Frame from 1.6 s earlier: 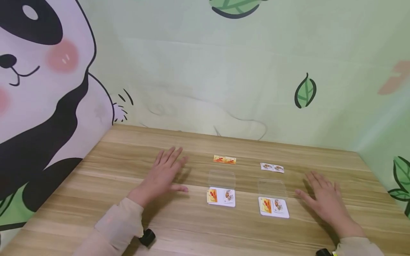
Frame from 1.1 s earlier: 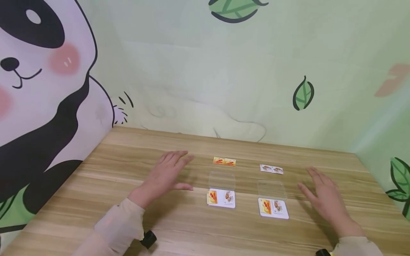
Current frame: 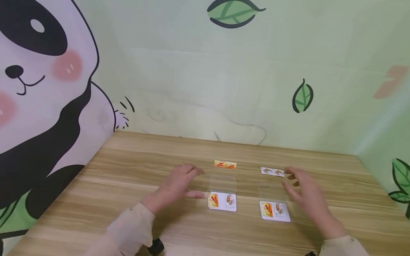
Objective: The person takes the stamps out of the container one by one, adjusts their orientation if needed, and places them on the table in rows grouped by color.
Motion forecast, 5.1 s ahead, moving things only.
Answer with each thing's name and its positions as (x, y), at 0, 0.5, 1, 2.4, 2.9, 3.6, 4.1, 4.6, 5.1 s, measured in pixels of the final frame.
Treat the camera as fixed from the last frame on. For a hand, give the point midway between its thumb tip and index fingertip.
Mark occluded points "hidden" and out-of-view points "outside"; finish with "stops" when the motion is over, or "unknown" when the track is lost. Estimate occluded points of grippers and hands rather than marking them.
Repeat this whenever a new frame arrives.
left hand: (203, 180) (208, 188) (210, 192) (208, 196) stops
right hand: (275, 172) (261, 173) (246, 177) (213, 192) stops

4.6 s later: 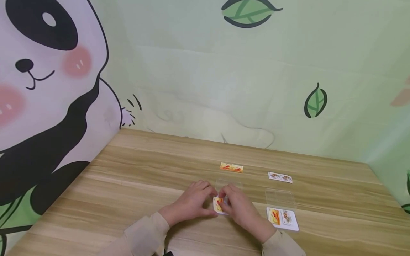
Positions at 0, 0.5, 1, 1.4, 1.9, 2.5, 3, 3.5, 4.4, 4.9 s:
yellow and red stamp: (218, 205) (219, 205) (221, 205) (223, 204) (225, 202) (230, 194) (235, 183) (241, 172) (249, 166) (250, 169)
right hand: (217, 195) (216, 194) (220, 193) (223, 193) (225, 192) (230, 185) (235, 175) (241, 167) (248, 162) (249, 164)

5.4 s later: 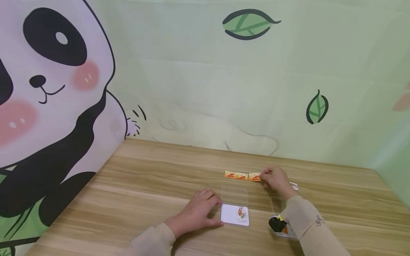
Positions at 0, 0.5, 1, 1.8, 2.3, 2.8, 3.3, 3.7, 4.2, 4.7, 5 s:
right hand: (254, 173) (253, 175) (254, 173) (258, 170) (255, 171) (252, 177) (246, 185) (241, 194) (239, 200) (236, 203) (236, 205)

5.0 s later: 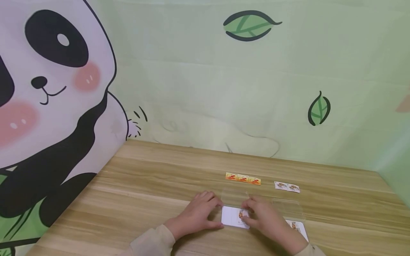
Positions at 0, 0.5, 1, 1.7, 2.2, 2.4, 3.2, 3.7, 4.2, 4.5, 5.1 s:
white stamp with brown picture: (242, 216) (243, 216) (243, 217) (244, 218) (246, 219) (248, 218) (251, 213) (255, 207) (261, 199) (266, 194) (277, 187)
right hand: (236, 207) (236, 207) (238, 206) (241, 206) (244, 206) (245, 205) (247, 202) (251, 197) (259, 190) (264, 186) (274, 181)

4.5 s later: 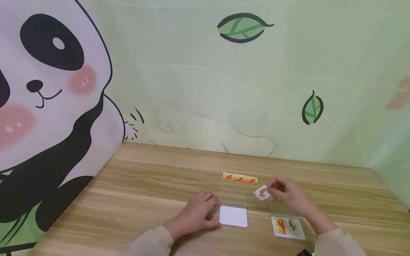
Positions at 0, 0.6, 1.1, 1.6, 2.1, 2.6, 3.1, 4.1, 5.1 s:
white stamp with brown picture: (263, 193) (273, 186) (283, 183) (289, 184) (293, 185) (299, 185) (302, 186) (302, 189) (305, 190)
right hand: (260, 184) (271, 179) (279, 178) (284, 179) (290, 180) (295, 180) (299, 182) (300, 183) (307, 185)

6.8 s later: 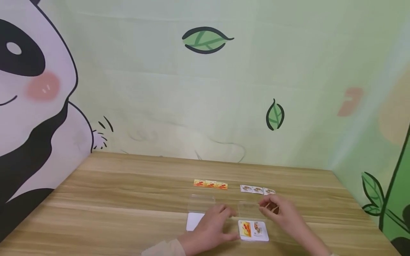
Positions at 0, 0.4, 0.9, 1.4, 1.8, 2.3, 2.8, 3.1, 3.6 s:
right hand: (252, 200) (244, 209) (241, 215) (239, 217) (239, 218) (240, 217) stops

